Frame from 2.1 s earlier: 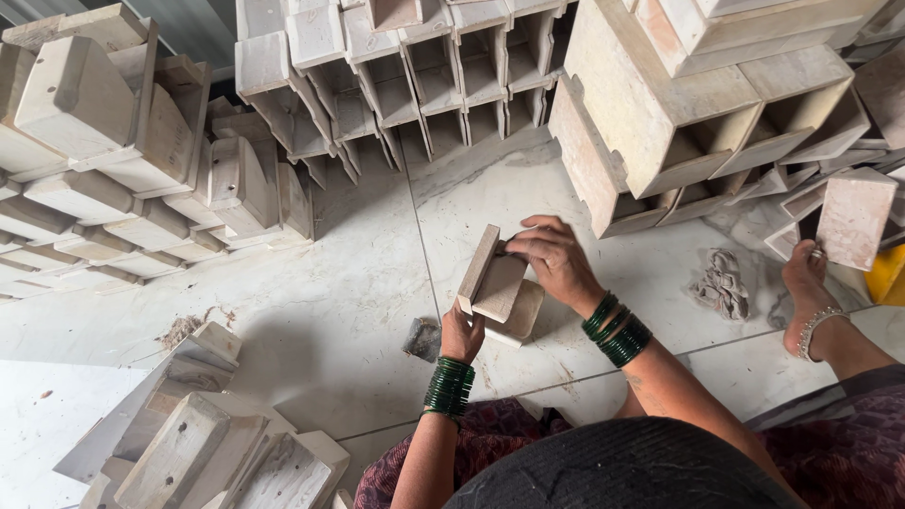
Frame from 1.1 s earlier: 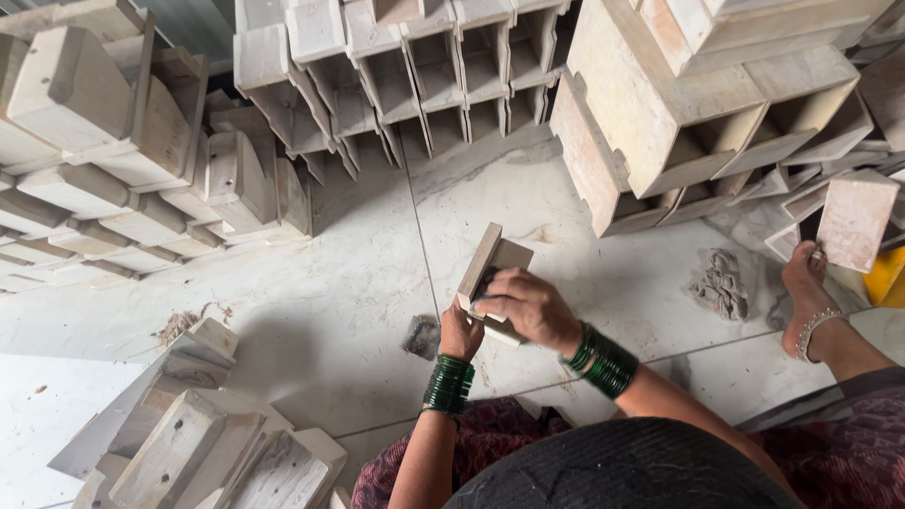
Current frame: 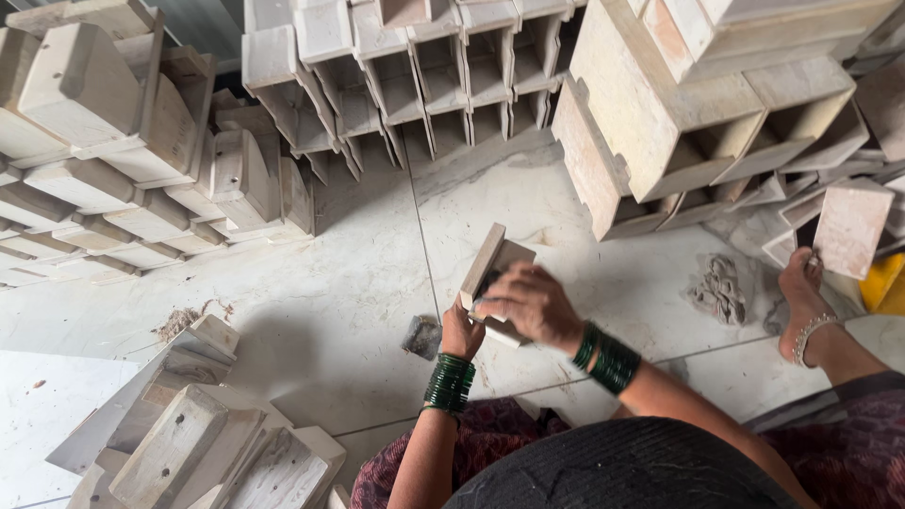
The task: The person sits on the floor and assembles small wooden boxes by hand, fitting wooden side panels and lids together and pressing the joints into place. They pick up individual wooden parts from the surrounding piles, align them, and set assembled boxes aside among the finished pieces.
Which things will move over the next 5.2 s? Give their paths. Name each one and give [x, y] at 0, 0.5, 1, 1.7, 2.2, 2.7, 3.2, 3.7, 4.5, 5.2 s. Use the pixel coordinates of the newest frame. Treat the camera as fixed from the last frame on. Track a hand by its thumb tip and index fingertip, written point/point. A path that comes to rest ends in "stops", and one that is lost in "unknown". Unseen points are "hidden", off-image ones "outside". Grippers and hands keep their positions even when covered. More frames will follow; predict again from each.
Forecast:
small wooden box with ledge: [498, 276] [501, 287] [498, 274] [499, 274] [500, 287] [497, 278] [497, 277] [495, 288] [494, 299] [494, 300]
small gray sandpaper piece: [486, 287] [510, 246] [487, 286] [487, 287] [504, 258] [483, 296] [490, 285] [497, 273] [519, 268] [511, 275]
left hand: [483, 306]/[474, 290] [481, 307]/[475, 288] [483, 306]/[475, 288] [484, 307]/[475, 288] [483, 308]/[476, 289] [483, 309]/[477, 288] [486, 311]/[476, 291] [491, 321]/[458, 280] [469, 298]/[464, 287] [465, 301]/[460, 283]
right hand: [501, 285]/[488, 292] [513, 274]/[502, 278] [504, 292]/[491, 293] [499, 289]/[491, 293] [510, 280]/[495, 280] [501, 293]/[489, 296] [500, 304]/[481, 313] [508, 272]/[496, 259] [531, 283]/[526, 269] [522, 285]/[515, 282]

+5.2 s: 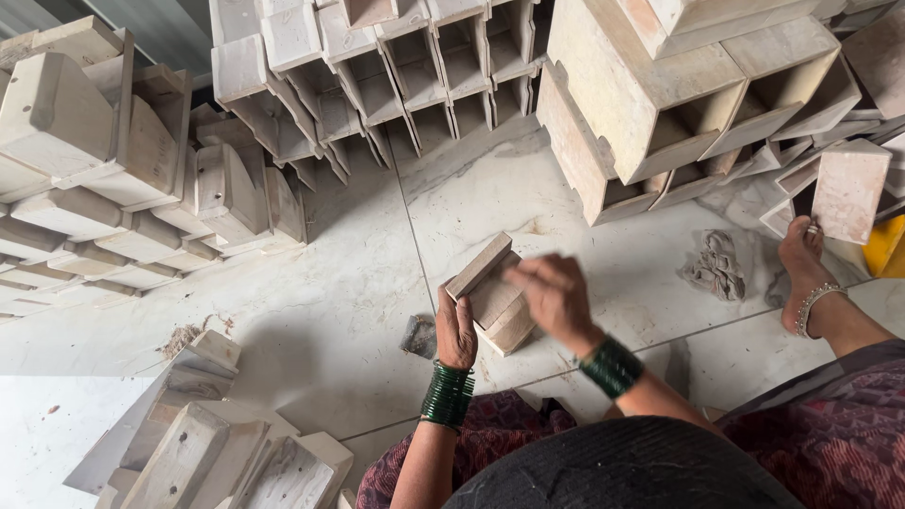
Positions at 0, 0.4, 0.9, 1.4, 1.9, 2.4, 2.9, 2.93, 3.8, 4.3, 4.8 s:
small wooden box with ledge: [491, 293] [496, 293] [495, 292] [493, 290] [469, 280] [466, 271] [464, 271] [465, 271] [476, 267] stops
small gray sandpaper piece: [505, 267] [563, 279] [535, 293] [540, 305] [518, 299] [504, 281] [500, 283] [497, 285] [508, 285] stops
left hand: [461, 296]/[456, 278] [485, 327]/[460, 274] [471, 313]/[461, 312] [473, 308]/[457, 285] [490, 325]/[455, 300] [494, 324]/[469, 287] [500, 322]/[474, 285] [500, 322]/[475, 285] [507, 330]/[479, 291] [517, 331]/[483, 289] [515, 325]/[494, 280]
right hand: [517, 277]/[509, 274] [570, 278]/[562, 268] [532, 306]/[533, 284] [525, 333]/[535, 287] [498, 326]/[512, 280] [506, 291]/[501, 268] [506, 298]/[496, 284] [505, 298]/[495, 285] [503, 306]/[503, 274] [527, 288]/[504, 274] [518, 290]/[502, 273]

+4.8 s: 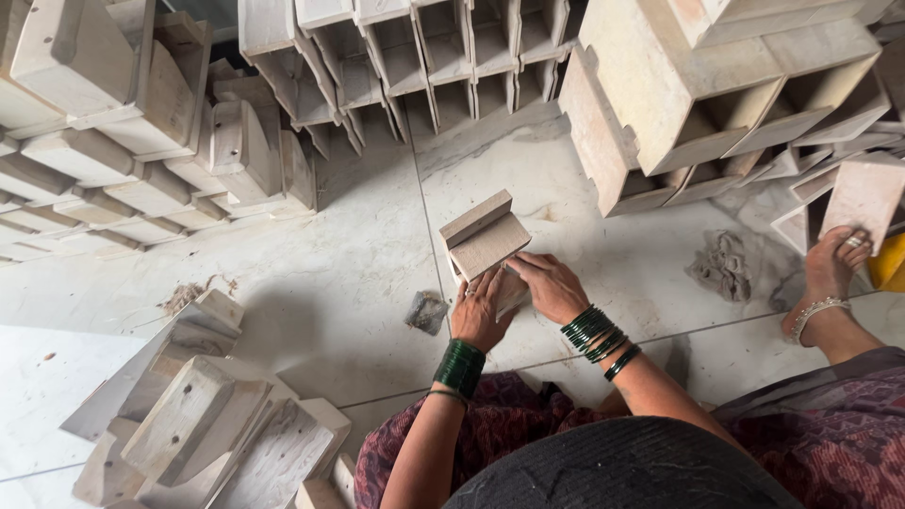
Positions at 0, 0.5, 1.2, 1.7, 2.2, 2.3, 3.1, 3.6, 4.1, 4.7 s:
left hand: [517, 311]/[500, 264] [511, 319]/[455, 285] [505, 318]/[448, 278] [505, 319]/[451, 275] [508, 316]/[464, 274] [509, 316]/[465, 275] [509, 310]/[468, 272] [507, 311]/[458, 267] [503, 310]/[459, 269] [491, 299]/[462, 268]
right hand: [524, 276]/[509, 258] [524, 281]/[518, 257] [494, 283]/[491, 285] [490, 286]/[484, 285] [488, 282]/[483, 283] [495, 286]/[486, 288] [489, 268]/[483, 261] [490, 268]/[482, 258] [484, 267]/[478, 261] [493, 266]/[480, 267]

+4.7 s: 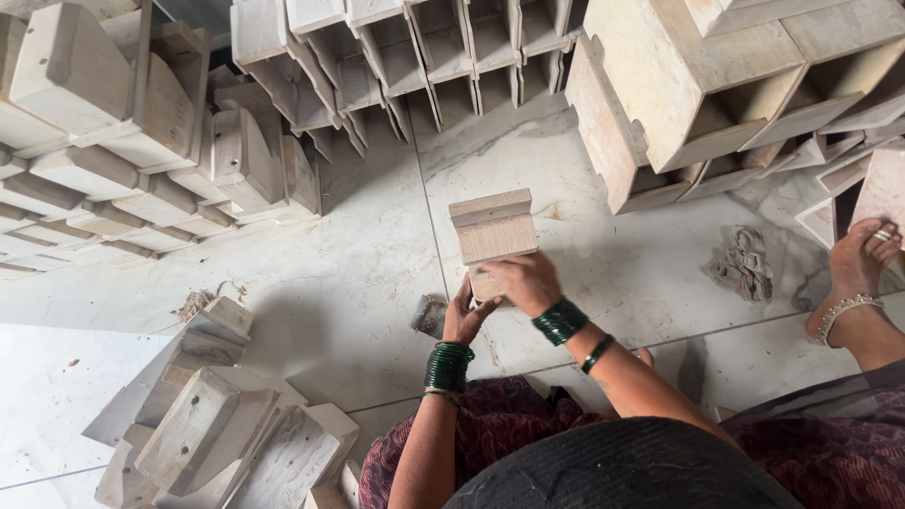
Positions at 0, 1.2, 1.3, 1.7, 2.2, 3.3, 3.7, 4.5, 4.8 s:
small wooden box with ledge: [493, 240] [516, 250] [511, 248] [512, 247] [519, 252] stops
small gray sandpaper piece: hidden [518, 275] [527, 273] [521, 268] [526, 277] [550, 267] [554, 264] [529, 269] [524, 276]
left hand: [500, 299]/[471, 267] [513, 306]/[488, 269] [512, 306]/[488, 269] [511, 305]/[484, 266] [514, 308]/[489, 269] [517, 306]/[487, 266] stops
right hand: [501, 265]/[488, 267] [546, 280]/[518, 271] [554, 286]/[520, 274] [550, 274]/[515, 261] [536, 286]/[523, 269] [549, 273]/[546, 261] [561, 269]/[556, 256] [554, 280]/[532, 264] [550, 288]/[528, 274]

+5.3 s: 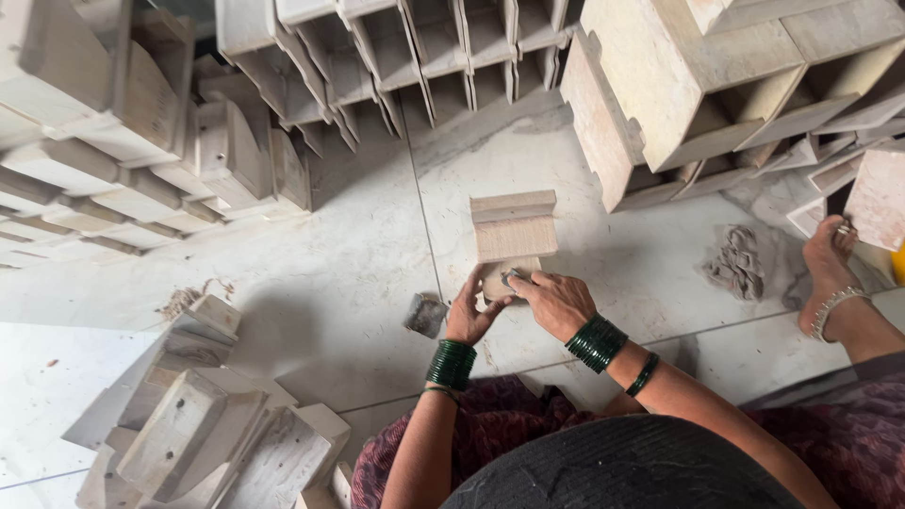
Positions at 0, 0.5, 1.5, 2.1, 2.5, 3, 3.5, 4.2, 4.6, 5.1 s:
small gray sandpaper piece: [511, 277] [516, 273] [532, 271] [538, 271] [540, 274] [543, 274] [546, 273] [542, 274] [540, 274] [535, 278]
right hand: [536, 291]/[514, 276] [540, 291]/[519, 273] [553, 283]/[532, 269] [565, 287]/[541, 271] [567, 287]/[545, 272] [566, 284]/[550, 271] [566, 284]/[550, 272] [556, 268]/[548, 263] [563, 290]/[547, 276] [556, 293]/[541, 279]

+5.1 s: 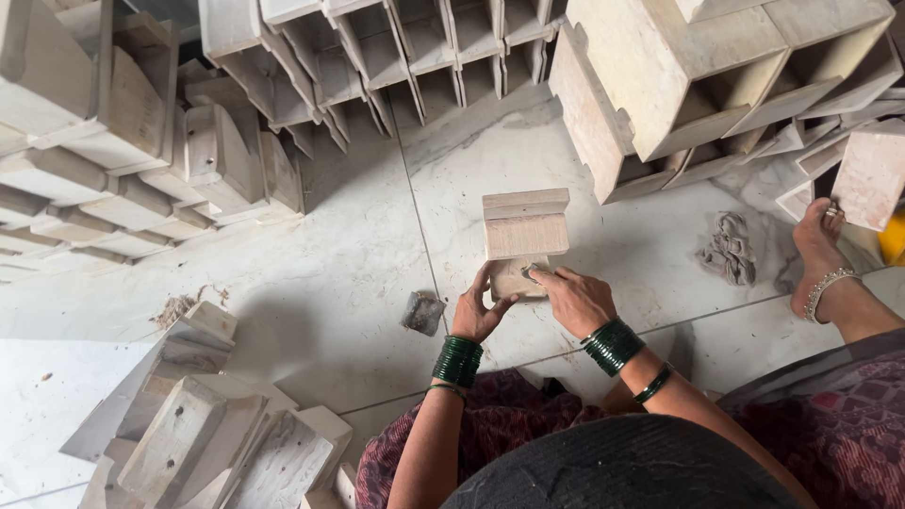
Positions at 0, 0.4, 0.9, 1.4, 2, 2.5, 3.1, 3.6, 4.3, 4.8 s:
left hand: [519, 298]/[490, 259] [521, 299]/[490, 258] [518, 299]/[489, 258] [518, 298]/[489, 258] [522, 298]/[489, 261] [519, 297]/[491, 259] [517, 297]/[504, 264] [521, 296]/[512, 258] stops
right hand: [552, 286]/[537, 273] [543, 276]/[529, 267] [534, 271]/[522, 263] [534, 267]/[522, 261] [542, 273]/[532, 266] [542, 266]/[530, 260] [546, 272]/[534, 264] [546, 262]/[535, 257] [558, 280]/[545, 270] [551, 279]/[538, 270]

